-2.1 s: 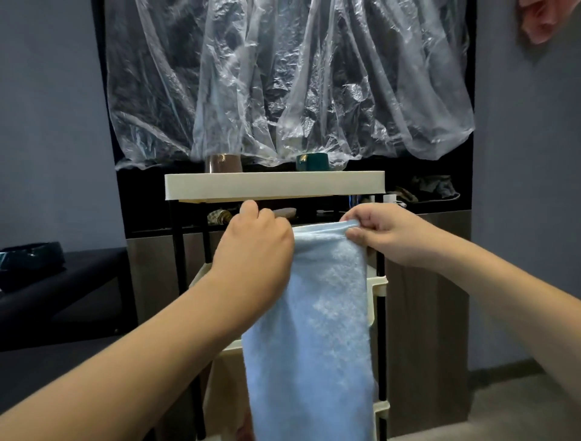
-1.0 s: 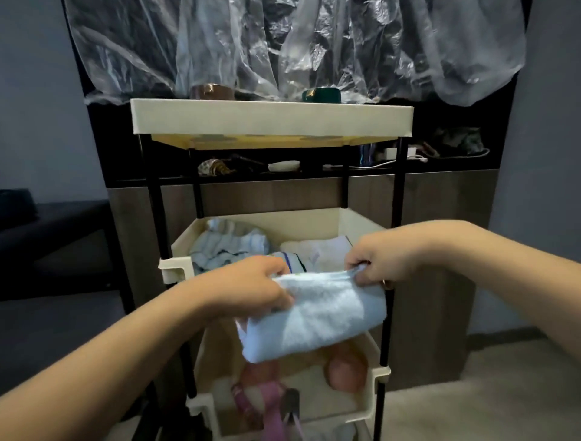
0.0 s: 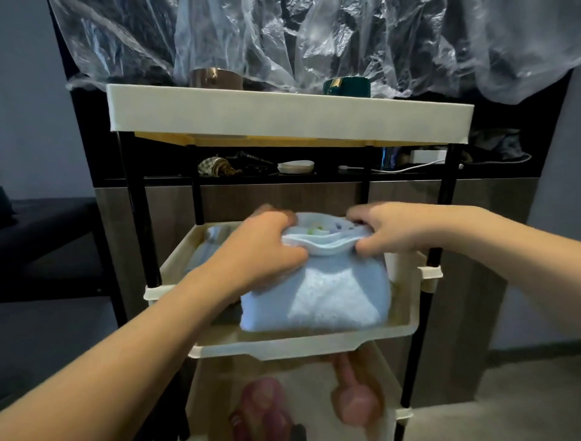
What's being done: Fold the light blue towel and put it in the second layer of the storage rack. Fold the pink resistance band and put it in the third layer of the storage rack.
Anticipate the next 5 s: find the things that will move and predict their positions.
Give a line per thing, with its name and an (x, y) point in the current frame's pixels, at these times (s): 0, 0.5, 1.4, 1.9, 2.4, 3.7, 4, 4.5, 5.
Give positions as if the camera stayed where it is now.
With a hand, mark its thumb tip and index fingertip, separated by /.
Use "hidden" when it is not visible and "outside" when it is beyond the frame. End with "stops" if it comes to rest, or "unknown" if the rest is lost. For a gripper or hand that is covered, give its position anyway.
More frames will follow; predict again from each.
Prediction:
light blue towel: (318, 282) (336, 289) (332, 224) (332, 263) (350, 255) (345, 273) stops
pink figure-eight stretch band: (266, 405) (266, 405) (266, 405) (266, 405) (266, 405) (266, 405) (266, 405) outside outside
left hand: (305, 248)/(295, 243) (323, 308)/(307, 289) (321, 215)/(322, 214) (309, 244)/(302, 249) (326, 250)/(318, 254) (300, 263)/(304, 247) outside/(290, 411) outside outside/(265, 440)
right hand: (352, 251)/(353, 239) (371, 301)/(354, 274) (359, 214)/(358, 220) (342, 241)/(346, 244) (350, 209)/(351, 195) (346, 266)/(346, 240) (345, 426)/(329, 386) (290, 409)/(296, 413) (290, 428)/(273, 390)

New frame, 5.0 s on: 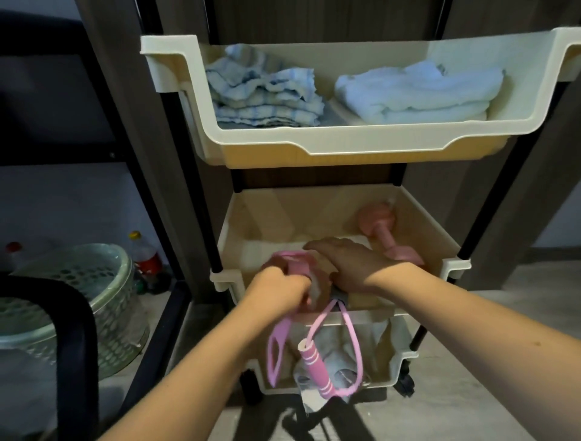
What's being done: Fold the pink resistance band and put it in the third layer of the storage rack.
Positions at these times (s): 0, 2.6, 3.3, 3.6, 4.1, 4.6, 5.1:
pink resistance band with handles and gray sleeve: (334, 332) (334, 332) (350, 267) (355, 243) (348, 273) (386, 231) (381, 290)
pink figure-eight stretch band: (286, 305) (298, 239) (291, 245) stops
left hand: (302, 286)/(301, 282) (284, 232)/(280, 225) (301, 226)/(301, 230) (312, 222)/(303, 249) (241, 221)/(242, 195) (340, 262)/(289, 234) (384, 266)/(390, 254)
right hand: (326, 277)/(307, 246) (311, 229)/(320, 232) (358, 227)/(360, 235) (377, 192)/(374, 195) (389, 315)/(387, 299) (377, 239)/(388, 237) (380, 239)/(377, 231)

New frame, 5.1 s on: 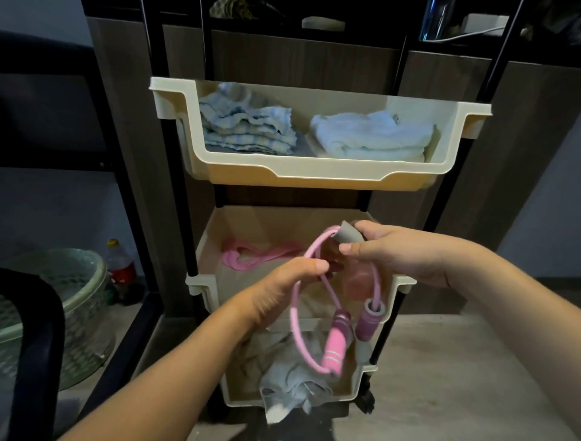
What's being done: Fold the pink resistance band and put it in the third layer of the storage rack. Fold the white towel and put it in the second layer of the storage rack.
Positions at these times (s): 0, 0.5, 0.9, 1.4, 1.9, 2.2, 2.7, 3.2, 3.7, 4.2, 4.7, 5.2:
pink resistance band with handles and gray sleeve: (331, 291) (340, 302) (318, 287) (299, 242) (279, 251) (279, 252) (266, 259) (277, 258) (275, 255) (275, 256) (263, 257) (263, 257)
left hand: (334, 270)/(344, 264) (357, 304)/(346, 290) (337, 296)/(318, 309) (284, 249)/(275, 239) (284, 252)/(281, 224) (263, 256)/(261, 222) (239, 247)/(235, 221) (281, 268)/(274, 253) (261, 265)/(258, 238) (266, 274)/(259, 233) (277, 260)/(263, 211) (299, 354)/(316, 313)
right hand: (334, 249)/(334, 245) (333, 222)/(329, 228) (334, 224)/(332, 232) (314, 241)/(314, 235) (286, 243)/(294, 238) (296, 245)/(300, 238) (289, 257)/(293, 226) (288, 252)/(292, 235) (294, 254)/(295, 219) (295, 255)/(299, 223) (301, 256)/(304, 222) (334, 342)/(334, 308)

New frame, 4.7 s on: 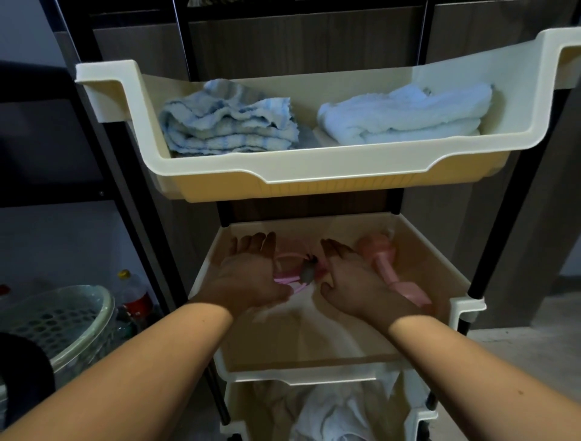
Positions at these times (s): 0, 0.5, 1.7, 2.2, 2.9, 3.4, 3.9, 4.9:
white cloth with red stripe: (331, 414) (331, 414) (328, 428) (335, 419) outside (363, 421) outside (354, 384)
left hand: (293, 287)/(273, 227) (331, 429)/(349, 368) (316, 418)/(313, 407) (325, 419)/(318, 393) (318, 423)/(323, 426) (279, 287)/(311, 274) outside/(379, 388) (340, 284)/(341, 295)
right hand: (323, 278)/(323, 235) (379, 407)/(373, 357) (366, 433)/(363, 417) (369, 434)/(373, 411) (404, 431)/(399, 433) (427, 426)/(420, 428) (390, 386)/(422, 393) (490, 313)/(473, 276)

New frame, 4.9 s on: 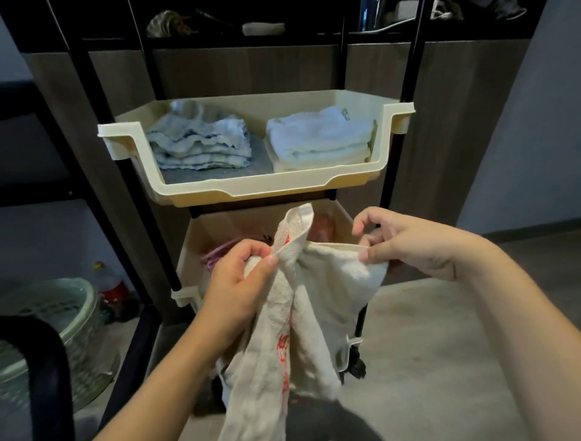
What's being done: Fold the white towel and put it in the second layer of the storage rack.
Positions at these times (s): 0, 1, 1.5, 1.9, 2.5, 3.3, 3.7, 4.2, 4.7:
white cloth with red stripe: (295, 314) (314, 306) (359, 328) (316, 343) (283, 342) (311, 342) (314, 320) (312, 343) (332, 328)
left hand: (278, 253)/(279, 259) (293, 293)/(282, 296) (363, 301)/(289, 338) (267, 314)/(212, 358) (252, 271)/(272, 272) (298, 307)/(281, 279) (276, 267)/(271, 243) (271, 275)/(272, 253) (261, 269)/(271, 262)
right hand: (358, 261)/(352, 242) (327, 217)/(340, 227) (423, 154)/(406, 143) (402, 199)/(391, 203) (361, 246)/(340, 265) (318, 271)/(325, 274) (351, 264)/(362, 265) (346, 242)/(350, 254) (350, 239)/(352, 235)

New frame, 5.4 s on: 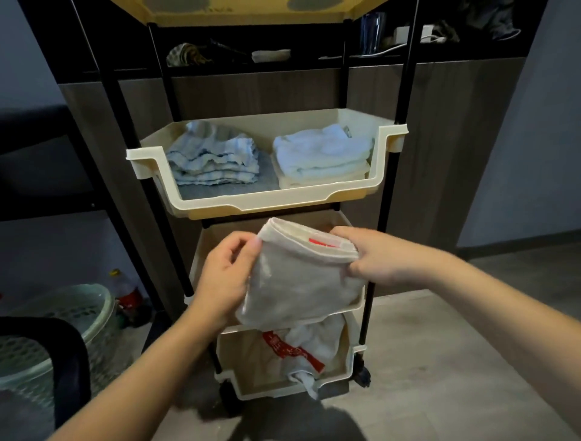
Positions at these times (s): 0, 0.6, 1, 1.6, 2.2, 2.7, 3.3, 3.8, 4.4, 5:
white cloth with red stripe: (301, 275) (332, 263) (283, 302) (293, 277) (293, 265) (294, 261) (294, 297) (302, 281) (299, 290) (312, 310)
left hand: (261, 240)/(269, 243) (304, 264)/(304, 258) (260, 324)/(271, 316) (283, 339)/(298, 310) (275, 276)/(280, 269) (268, 292)/(271, 281) (252, 359)/(274, 325) (309, 370)/(321, 323) (286, 325)/(292, 308) (295, 281)/(290, 264)
right hand: (342, 267)/(328, 257) (358, 238)/(363, 238) (330, 239)/(326, 233) (317, 224)/(314, 218) (314, 208)/(311, 191) (311, 209)/(311, 189) (312, 249)/(307, 245) (327, 233)/(319, 225) (324, 264)/(322, 275) (325, 289)/(325, 286)

